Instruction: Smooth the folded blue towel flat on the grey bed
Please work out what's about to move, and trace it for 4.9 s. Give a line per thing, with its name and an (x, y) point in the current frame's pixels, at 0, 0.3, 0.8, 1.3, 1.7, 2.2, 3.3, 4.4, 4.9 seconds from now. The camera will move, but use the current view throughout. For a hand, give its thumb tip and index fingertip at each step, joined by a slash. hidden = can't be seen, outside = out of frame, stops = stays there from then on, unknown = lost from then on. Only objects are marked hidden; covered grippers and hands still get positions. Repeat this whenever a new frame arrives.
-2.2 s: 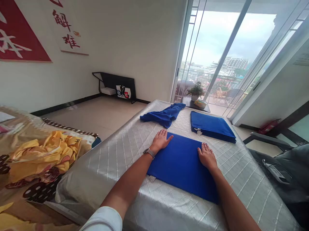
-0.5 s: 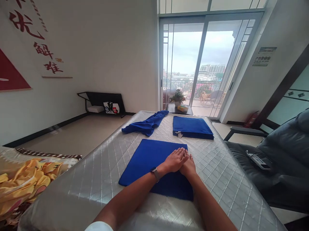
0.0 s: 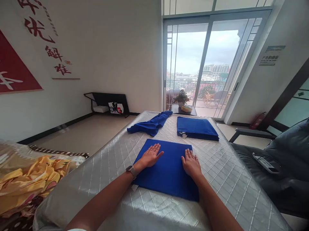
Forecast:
left hand: (163, 153)/(161, 146) (158, 152)/(155, 146) (158, 152)/(156, 145) (158, 152)/(156, 146) (158, 152)/(155, 145) (194, 197)/(196, 175) (144, 182)/(144, 167) (142, 182)/(139, 186) (169, 183)/(169, 180)
right hand: (183, 157)/(186, 150) (183, 157)/(186, 150) (183, 157)/(187, 150) (184, 182)/(189, 171) (186, 191)/(190, 178) (188, 193)/(189, 179) (189, 191)/(192, 178) (182, 152)/(186, 146) (184, 151)/(188, 146)

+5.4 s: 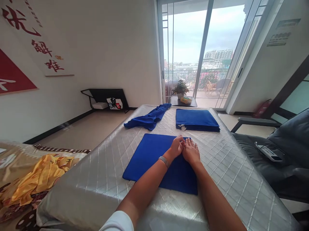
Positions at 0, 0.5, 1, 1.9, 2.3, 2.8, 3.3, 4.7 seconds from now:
left hand: (186, 139)/(183, 136) (182, 143)/(182, 136) (181, 141)/(183, 135) (178, 140)/(183, 133) (168, 136)/(172, 131) (143, 136)/(146, 130) (143, 135)/(146, 130) (182, 135)/(183, 130)

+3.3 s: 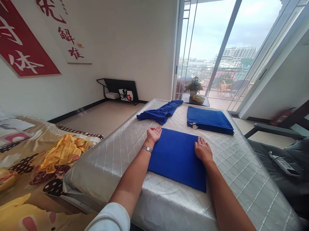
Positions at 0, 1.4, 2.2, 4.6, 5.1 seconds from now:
left hand: (155, 128)/(157, 124) (194, 133)/(194, 129) (156, 125)/(157, 120) unknown

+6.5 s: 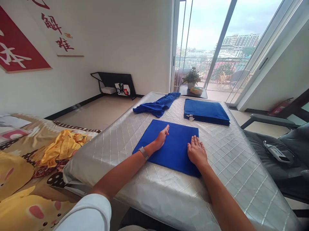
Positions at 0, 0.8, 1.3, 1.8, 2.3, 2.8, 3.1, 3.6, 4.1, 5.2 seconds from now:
left hand: (168, 132)/(172, 125) (147, 133)/(151, 126) (184, 156)/(191, 141) (170, 145)/(174, 135) unknown
right hand: (189, 144)/(193, 137) (188, 146)/(192, 138) (187, 162)/(191, 152) (185, 161)/(192, 151) (185, 162)/(191, 151) (185, 162)/(191, 152) (186, 163)/(190, 153) (187, 164)/(189, 156) (190, 171)/(190, 171) (192, 171)/(192, 173)

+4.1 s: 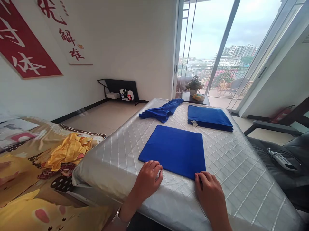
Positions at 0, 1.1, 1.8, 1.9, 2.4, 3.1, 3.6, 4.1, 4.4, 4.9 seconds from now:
left hand: (160, 171)/(163, 170) (151, 161)/(148, 149) (146, 160)/(145, 148) (145, 160)/(145, 149) (151, 160)/(153, 152) (199, 158)/(194, 145) (169, 142)/(163, 134) (158, 139)/(153, 133) (158, 139)/(154, 133) (158, 136)/(153, 131)
right hand: (196, 175)/(196, 176) (198, 175)/(198, 178) (191, 151)/(194, 145) (190, 149)/(197, 142) (191, 150)/(199, 144) (196, 152)/(199, 145) (195, 151)/(199, 144) (195, 150)/(200, 144) (195, 139)/(199, 135) (195, 140)/(198, 135)

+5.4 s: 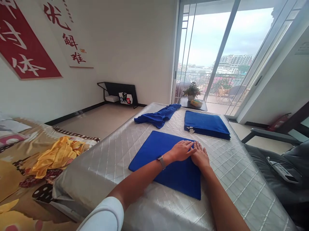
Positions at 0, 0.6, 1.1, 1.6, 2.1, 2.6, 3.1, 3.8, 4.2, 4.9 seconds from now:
left hand: (195, 152)/(194, 144) (183, 144)/(179, 137) (160, 135)/(154, 130) (160, 134)/(154, 130) (164, 137)/(160, 131) (201, 152)/(196, 145) (169, 141)/(164, 135) (159, 138)/(154, 132) stops
right hand: (191, 149)/(194, 143) (191, 148)/(195, 142) (191, 148)/(195, 142) (192, 148)/(195, 142) (188, 151)/(194, 145) (191, 155)/(193, 145) (190, 151)/(195, 145) (191, 151)/(195, 146) (190, 157)/(195, 149) (189, 159)/(194, 152)

